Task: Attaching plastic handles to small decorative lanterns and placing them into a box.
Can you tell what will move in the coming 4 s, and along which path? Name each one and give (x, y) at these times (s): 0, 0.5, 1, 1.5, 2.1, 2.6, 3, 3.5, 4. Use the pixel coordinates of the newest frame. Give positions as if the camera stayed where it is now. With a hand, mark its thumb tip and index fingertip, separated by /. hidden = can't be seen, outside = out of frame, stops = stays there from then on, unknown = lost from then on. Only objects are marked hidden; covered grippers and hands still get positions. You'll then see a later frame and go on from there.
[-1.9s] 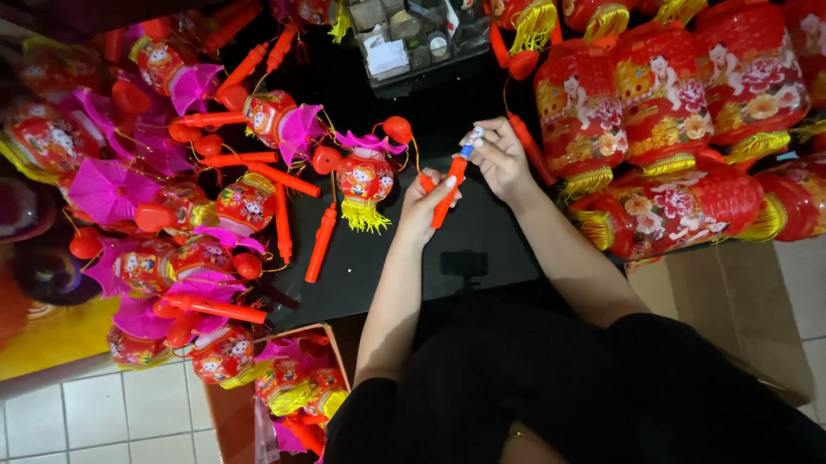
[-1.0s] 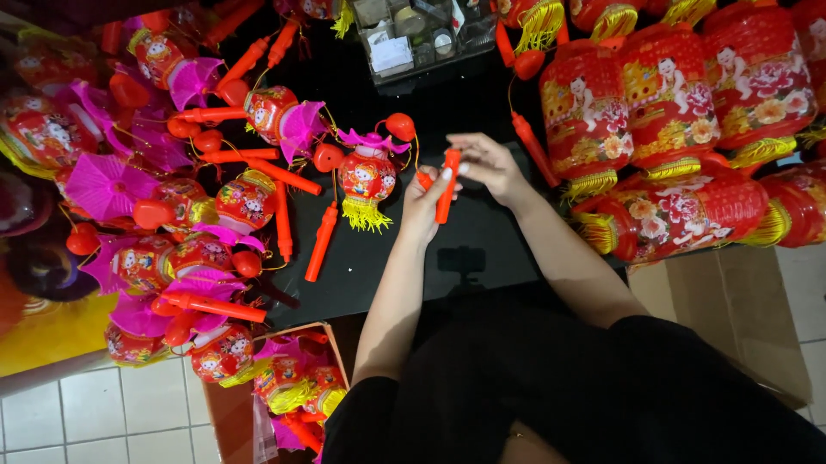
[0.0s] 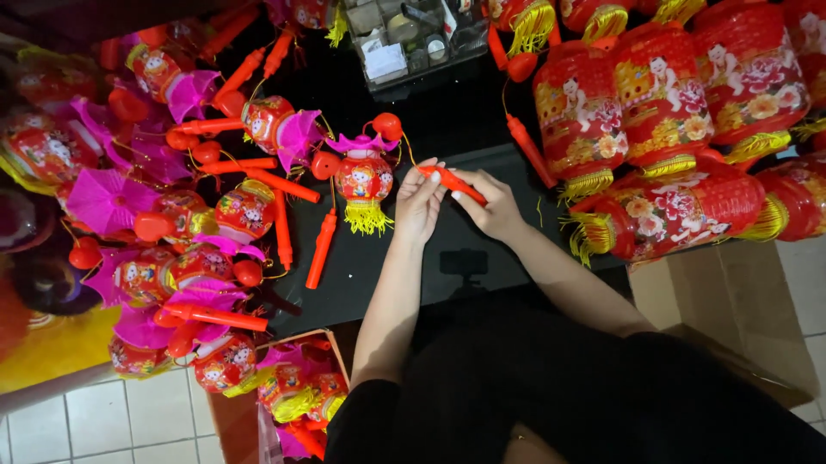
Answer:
right hand: (453, 192)/(449, 174) (462, 191)/(464, 175) (463, 193)/(462, 175) (464, 201)/(464, 179) (459, 200)/(464, 181) (467, 185)/(458, 199) (469, 191)/(464, 200) (464, 189)/(452, 185) (469, 188)/(458, 172)

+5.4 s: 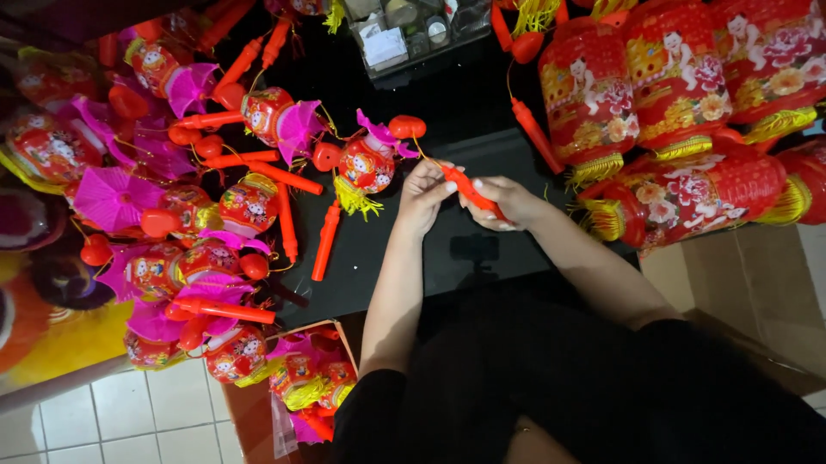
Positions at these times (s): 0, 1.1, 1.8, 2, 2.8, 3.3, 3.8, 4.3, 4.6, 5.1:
small red lantern with magenta roof and yellow tassel: (366, 164) (407, 167) (449, 208) (439, 222) (453, 232) (449, 209) (401, 183) (386, 183) stops
red plastic lantern handle: (472, 192) (488, 173) (499, 200) (497, 213) (506, 214) (499, 201) (495, 179) stops
left hand: (458, 183)/(450, 163) (429, 176)/(395, 151) (441, 220)/(447, 197) (467, 252)/(436, 203) (461, 271)/(447, 214) (417, 203)/(456, 204) (412, 202)/(382, 189) (477, 168)/(481, 152) (459, 173)/(459, 158) (452, 170)/(454, 163)
right hand: (472, 176)/(477, 208) (483, 164)/(479, 178) (493, 172)/(468, 179) (488, 224)/(484, 200) (500, 231)/(493, 215) (495, 172)/(484, 185) (489, 182)/(485, 163) (495, 178)/(494, 159) (503, 182)/(499, 171) (511, 187)/(510, 172)

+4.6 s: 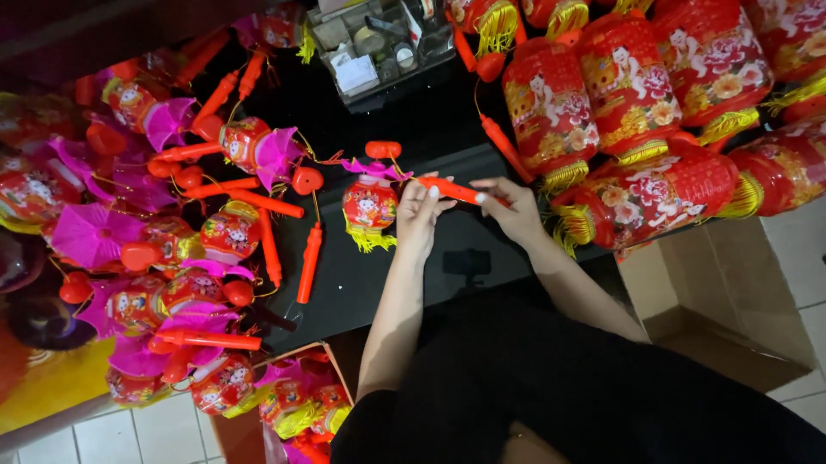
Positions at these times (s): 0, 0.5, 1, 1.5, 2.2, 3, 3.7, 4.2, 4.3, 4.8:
red plastic lantern handle: (462, 193) (465, 193) (463, 195) (460, 195) (455, 200) (467, 194) (453, 213) (462, 166) (466, 162) (464, 214)
blue and white battery: hidden hidden hidden hidden hidden (439, 217) (452, 175) (462, 144) (449, 141) (376, 124)
left hand: (434, 189)/(434, 174) (428, 187)/(429, 180) (425, 186)/(425, 182) (422, 183)/(423, 185) (415, 182)/(423, 178) (430, 180)/(432, 189) (423, 182)/(434, 183) (425, 184)/(423, 178) (428, 184)/(426, 172) (416, 184)/(419, 183)
right hand: (477, 195)/(473, 185) (485, 200)/(483, 186) (479, 199)/(480, 200) (476, 203)/(477, 195) (465, 210)/(469, 198) (445, 206)/(449, 195) (437, 223)/(454, 226) (457, 168)/(455, 154) (456, 166)/(453, 143) (452, 223)/(456, 208)

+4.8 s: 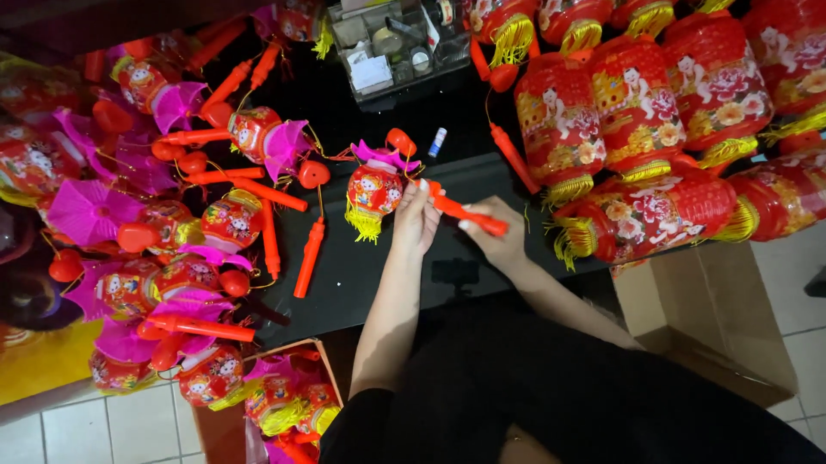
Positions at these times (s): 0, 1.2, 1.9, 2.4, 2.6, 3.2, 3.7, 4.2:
red plastic lantern handle: (471, 217) (459, 209) (456, 205) (452, 203) (453, 206) (455, 205) (456, 200) (462, 201)
right hand: (459, 225)/(463, 210) (460, 220)/(465, 205) (456, 216)/(459, 203) (457, 219)/(454, 209) (454, 218)/(459, 202) (468, 210)/(463, 213) (464, 213)/(466, 194) (459, 212)/(471, 194)

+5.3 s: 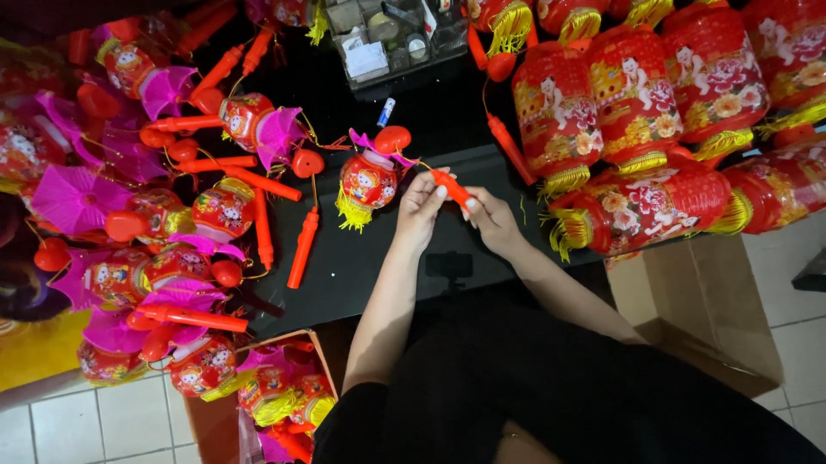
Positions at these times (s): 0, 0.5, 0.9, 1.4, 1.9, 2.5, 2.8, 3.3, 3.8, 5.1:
small red lantern with magenta roof and yellow tassel: (369, 178) (379, 177) (396, 205) (427, 238) (435, 245) (442, 247) (443, 264) (432, 249) (434, 229) (355, 188)
red plastic lantern handle: (460, 195) (477, 188) (485, 200) (474, 225) (470, 221) (482, 230) (491, 251) (494, 229) (484, 226) (459, 180)
left hand: (445, 188)/(445, 170) (408, 200)/(367, 149) (412, 218)/(381, 192) (411, 248)/(419, 228) (447, 282)/(427, 228) (433, 261)/(420, 212) (435, 272)/(437, 282) (455, 285)/(437, 231) (401, 219)/(447, 226) (440, 172)/(441, 162)
right hand: (469, 201)/(458, 192) (488, 189)/(473, 176) (486, 204)/(471, 188) (476, 219)/(461, 210) (469, 240)/(468, 220) (484, 243)/(476, 237) (514, 286)/(484, 275) (483, 248)/(480, 226) (491, 208)/(472, 217) (482, 187)/(482, 163)

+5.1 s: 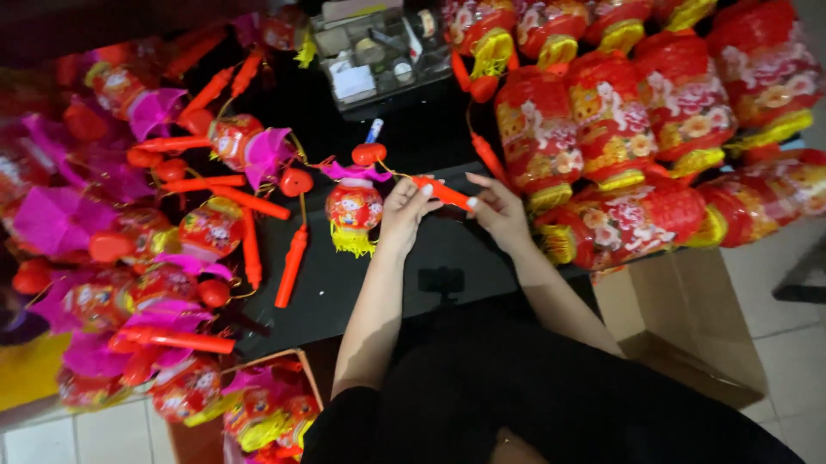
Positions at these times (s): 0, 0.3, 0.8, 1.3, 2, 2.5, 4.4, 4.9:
small red lantern with magenta roof and yellow tassel: (354, 205) (354, 205) (354, 205) (354, 205) (354, 205) (361, 208) (237, 417) (237, 417)
red plastic lantern handle: (448, 195) (448, 194) (451, 191) (451, 194) (445, 194) (465, 204) (185, 428) (185, 428)
red plastic lantern handle: (292, 267) (292, 267) (292, 267) (292, 267) (292, 267) (292, 267) (292, 267) (319, 226)
left hand: (429, 187)/(430, 177) (415, 184)/(417, 177) (416, 183)/(415, 183) (415, 183)/(416, 181) (419, 185)/(420, 176) (452, 227)/(455, 215) (295, 342)/(260, 344) (318, 249)/(315, 243)
right hand: (470, 201)/(470, 178) (464, 204)/(463, 208) (474, 197)/(470, 199) (471, 202)/(471, 194) (466, 205)/(469, 202) (492, 194)/(488, 213) (294, 188)/(319, 184) unknown

